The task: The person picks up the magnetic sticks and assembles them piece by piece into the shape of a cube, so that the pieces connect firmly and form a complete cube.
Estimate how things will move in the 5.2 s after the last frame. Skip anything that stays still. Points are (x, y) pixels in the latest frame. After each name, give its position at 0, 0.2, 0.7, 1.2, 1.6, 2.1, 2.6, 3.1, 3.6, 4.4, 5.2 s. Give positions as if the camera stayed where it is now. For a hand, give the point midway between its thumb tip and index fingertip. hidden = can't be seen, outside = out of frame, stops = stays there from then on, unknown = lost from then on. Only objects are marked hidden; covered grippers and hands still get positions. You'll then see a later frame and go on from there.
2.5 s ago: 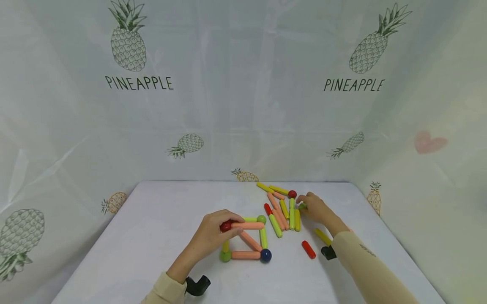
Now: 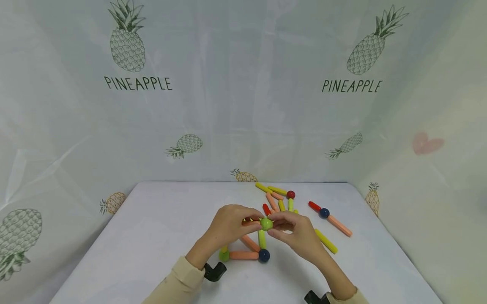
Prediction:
long yellow magnetic stick: (326, 241) (325, 241) (325, 240) (318, 233) (283, 236) (270, 239) (266, 240) (265, 242) (268, 239) stops
left hand: (264, 228) (264, 228) (263, 227) (263, 225) (263, 226) (263, 226) (264, 228) (260, 229) (241, 227) (235, 230) (235, 231)
right hand: (271, 229) (281, 226) (318, 234) (313, 233) (282, 234) (271, 238) (268, 239) (267, 241) (270, 237) (282, 233) (308, 253)

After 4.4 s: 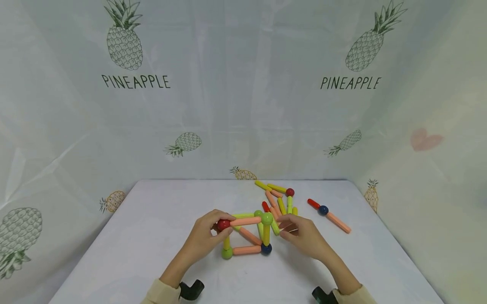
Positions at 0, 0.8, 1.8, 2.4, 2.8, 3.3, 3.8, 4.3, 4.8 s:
green magnetic ball: (267, 219) (267, 218) (267, 219) (267, 218) (266, 218) (262, 214) (260, 212) (262, 213) (262, 215)
long yellow magnetic stick: (266, 235) (266, 234) (266, 229) (265, 227) (264, 227) (263, 225) (262, 223) (263, 224) (263, 233)
short red magnetic stick: hidden (305, 245) (251, 243) (239, 235) stops
right hand: (281, 231) (307, 250) (251, 249) (240, 241) (237, 241) (238, 240) (237, 239) (239, 239) (285, 225)

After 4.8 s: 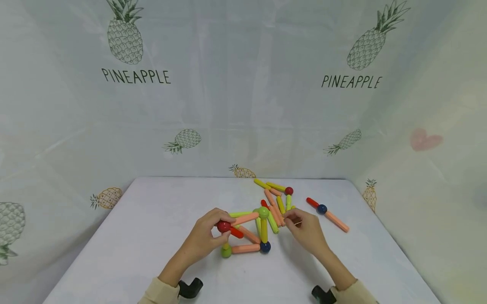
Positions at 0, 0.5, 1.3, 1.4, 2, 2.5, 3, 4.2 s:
long yellow magnetic stick: (295, 216) (294, 217) (290, 229) (287, 233) (255, 244) (254, 242) (264, 239) (263, 244)
right hand: (286, 222) (297, 216) (292, 234) (288, 237) (256, 250) (254, 247) (265, 245) (262, 250)

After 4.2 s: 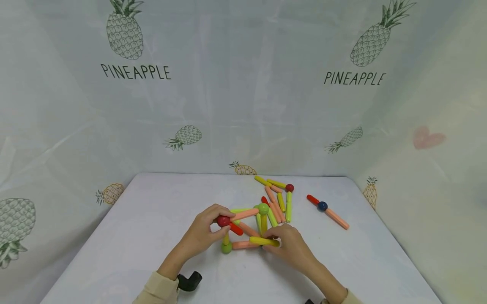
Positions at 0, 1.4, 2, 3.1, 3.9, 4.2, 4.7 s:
magnetic stick-and-ball cube frame: (244, 229) (245, 229) (245, 229) (233, 231) stops
green magnetic ball: (263, 209) (263, 208) (265, 210) (251, 223) (251, 226) stops
long yellow magnetic stick: (264, 225) (264, 221) (265, 227) (250, 239) (250, 241) stops
short red magnetic stick: (236, 229) (237, 227) (237, 227) (221, 224) hidden hidden hidden
long yellow magnetic stick: (264, 241) (253, 236) (253, 236) (236, 239) (239, 242) stops
left hand: (232, 226) (233, 227) (233, 227) (222, 223) (247, 231) (248, 232) (248, 235)
right hand: (264, 247) (253, 241) (271, 219) (254, 228) (257, 227) (262, 220) (257, 224)

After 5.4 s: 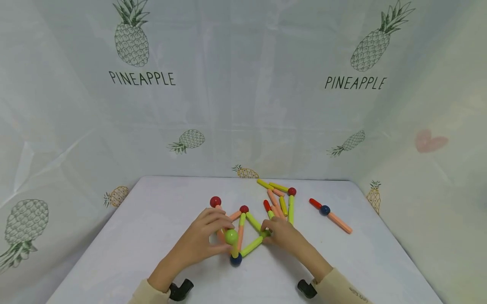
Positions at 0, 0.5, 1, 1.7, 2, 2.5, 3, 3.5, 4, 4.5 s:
green magnetic ball: (231, 236) (216, 223) (216, 220) (219, 220) stops
long yellow magnetic stick: (234, 250) (221, 236) stops
long lime-green magnetic stick: (291, 216) (291, 216) (291, 216) (291, 216) (291, 216) (293, 212) (293, 213) (290, 213) (262, 214) (242, 216)
left hand: (232, 243) (217, 227) (218, 224) (222, 223) (222, 224) (222, 224) (223, 225) (223, 224) (224, 224) (227, 223)
right hand: (262, 240) (258, 241) (257, 240) (294, 219) (295, 214) (293, 214) (293, 217) (292, 217) (262, 220) (245, 221)

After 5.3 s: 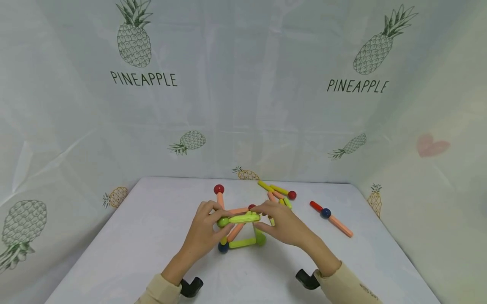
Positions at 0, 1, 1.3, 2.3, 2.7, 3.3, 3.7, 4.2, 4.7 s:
red magnetic ball: (292, 195) (293, 196) (296, 201) (268, 215) stops
left hand: (233, 225) (233, 225) (233, 225) (234, 224) (234, 224) (253, 222) (261, 221) stops
right hand: (255, 221) (294, 200) (295, 205) (268, 219) (266, 221) (266, 221) (268, 221) (271, 218) (276, 228)

